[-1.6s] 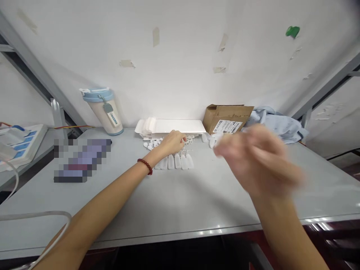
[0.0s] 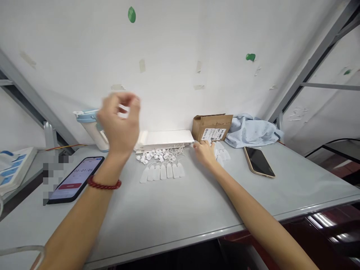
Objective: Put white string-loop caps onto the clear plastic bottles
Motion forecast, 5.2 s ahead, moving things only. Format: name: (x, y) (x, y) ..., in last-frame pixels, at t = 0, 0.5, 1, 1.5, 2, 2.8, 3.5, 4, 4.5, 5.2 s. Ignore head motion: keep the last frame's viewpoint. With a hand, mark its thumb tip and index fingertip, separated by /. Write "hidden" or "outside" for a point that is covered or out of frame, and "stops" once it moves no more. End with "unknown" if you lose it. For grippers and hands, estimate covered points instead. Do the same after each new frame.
clear plastic bottle: (194, 145) (183, 146) (167, 165) (168, 166) (170, 161) (172, 164) (185, 160) (183, 169) stops
white string-loop cap: (124, 109) (144, 158) (154, 161) (161, 161) (168, 158) (171, 155) (185, 152) hidden hidden (183, 161)
left hand: (137, 101)/(139, 100) (151, 156)/(152, 157) (156, 158)/(159, 161) (162, 161)/(165, 162) (165, 161)/(168, 160) (174, 169)/(174, 154) (190, 165)/(190, 154) (187, 174)/(187, 165) (186, 174)/(184, 164) (165, 153)/(168, 152)
right hand: (198, 148)/(194, 148) (185, 150)/(188, 151) (169, 167)/(170, 162) (169, 169)/(166, 159) (171, 164)/(168, 157) (173, 162)/(169, 158) (185, 156)/(186, 161) (187, 168)/(186, 170) (187, 168)/(186, 170) (196, 153)/(193, 153)

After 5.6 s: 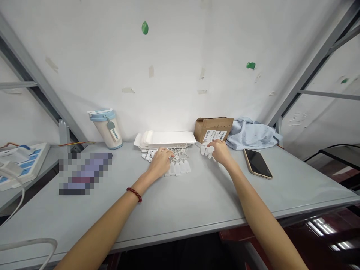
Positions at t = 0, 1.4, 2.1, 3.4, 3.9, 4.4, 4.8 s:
clear plastic bottle: (210, 151) (209, 152) (209, 152) (183, 156) (184, 156) (181, 156) (179, 156)
white string-loop cap: hidden hidden (156, 151) (177, 157) (179, 157) (177, 154) (177, 153)
left hand: (166, 159)/(175, 159) (166, 157)/(176, 153) (158, 152)/(165, 143) (175, 163)/(183, 152) (176, 163)/(185, 152) (178, 153)/(180, 155) (178, 153)/(181, 158)
right hand: (217, 153)/(207, 147) (215, 153)/(207, 148) (214, 152)/(208, 148) (184, 159)/(182, 153) (184, 158)/(182, 152) (182, 159)/(180, 152) (179, 162)/(179, 153)

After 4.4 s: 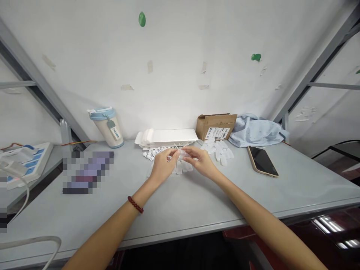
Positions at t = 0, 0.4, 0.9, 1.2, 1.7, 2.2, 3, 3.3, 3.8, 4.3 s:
clear plastic bottle: (183, 154) (181, 155) (182, 157) (183, 157) (184, 157) (183, 155) (190, 157) (197, 163) (194, 164) (194, 165)
white string-loop cap: (179, 152) (178, 151) (179, 152) (179, 152) (181, 154) (181, 150) (191, 149) (196, 156) (194, 157) (193, 158)
left hand: (179, 152)/(182, 153) (179, 152)/(183, 156) (179, 153)/(183, 159) (178, 155)/(182, 161) (181, 156)/(185, 157) (178, 154)/(181, 150) (194, 162)/(193, 149) (200, 167)/(199, 158) (196, 169)/(196, 160) (195, 170)/(196, 162)
right hand: (184, 158)/(181, 151) (181, 160)/(180, 151) (180, 161)/(180, 152) (181, 160)/(181, 153) (181, 158)/(184, 157) (183, 157)/(184, 154) (193, 149)/(192, 156) (200, 156)/(201, 162) (198, 159)/(196, 163) (196, 159)/(195, 164)

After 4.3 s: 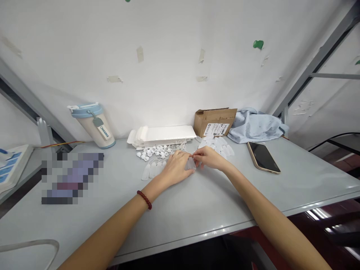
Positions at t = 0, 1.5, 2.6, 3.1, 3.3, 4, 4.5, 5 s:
clear plastic bottle: hidden (203, 148) (205, 148) (204, 149) (198, 145) (176, 159) (182, 155) (185, 152)
white string-loop cap: hidden (170, 135) (156, 150) (156, 151) (161, 155) (171, 155) (179, 150) (185, 147)
left hand: (194, 170)/(194, 161) (172, 134)/(174, 136) (158, 150)/(160, 151) (160, 154)/(161, 154) (164, 156)/(166, 157) (170, 156)/(173, 154) (174, 163)/(183, 152) (179, 170)/(190, 160)
right hand: (195, 158)/(194, 163) (207, 152)/(200, 149) (208, 150)/(201, 146) (211, 152)/(201, 146) (203, 149)/(197, 145) (177, 164)/(175, 164) (181, 160)/(178, 150) (184, 159)/(180, 148)

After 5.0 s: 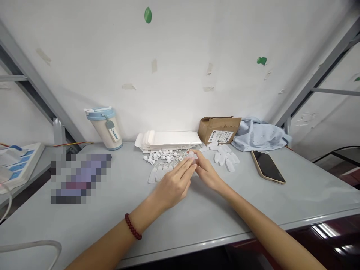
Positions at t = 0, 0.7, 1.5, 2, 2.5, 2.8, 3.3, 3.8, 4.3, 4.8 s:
clear plastic bottle: (192, 157) (191, 166) (202, 168) stops
white string-loop cap: (191, 153) (190, 158) (201, 160) (201, 162) stops
left hand: (186, 175)/(198, 165) (190, 172)/(194, 156) (205, 172)/(206, 164) (191, 160)/(189, 152) (170, 157)/(177, 157) (169, 159)/(178, 160) (171, 162)/(180, 164) (171, 160)/(178, 162) (169, 162)/(178, 163) (170, 159)/(179, 150)
right hand: (191, 164)/(187, 153) (188, 162)/(182, 164) (206, 162)/(203, 167) (206, 161)/(203, 163) (210, 156)/(201, 149) (209, 157)/(200, 153) (211, 155)/(203, 148) stops

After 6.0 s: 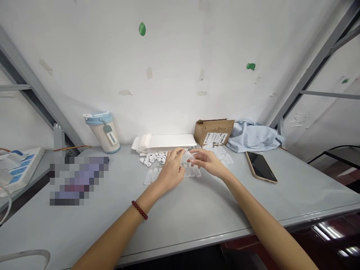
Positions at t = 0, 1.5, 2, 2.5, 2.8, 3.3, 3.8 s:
clear plastic bottle: (189, 156) (191, 154) (192, 153) (184, 158) (185, 157) (191, 158) (202, 160)
white string-loop cap: (183, 151) (188, 151) (189, 152) (183, 155) (184, 153) (190, 151) (200, 155)
left hand: (180, 166)/(188, 151) (185, 170)/(193, 154) (189, 167)/(194, 155) (186, 156)/(187, 163) (186, 155)/(190, 163) (196, 164)/(195, 152) (206, 166)/(204, 157)
right hand: (191, 161)/(188, 154) (193, 157)/(190, 151) (192, 156)/(193, 151) (185, 163)/(187, 156) (187, 160)/(185, 152) (192, 155)/(190, 152) (201, 159)/(201, 159)

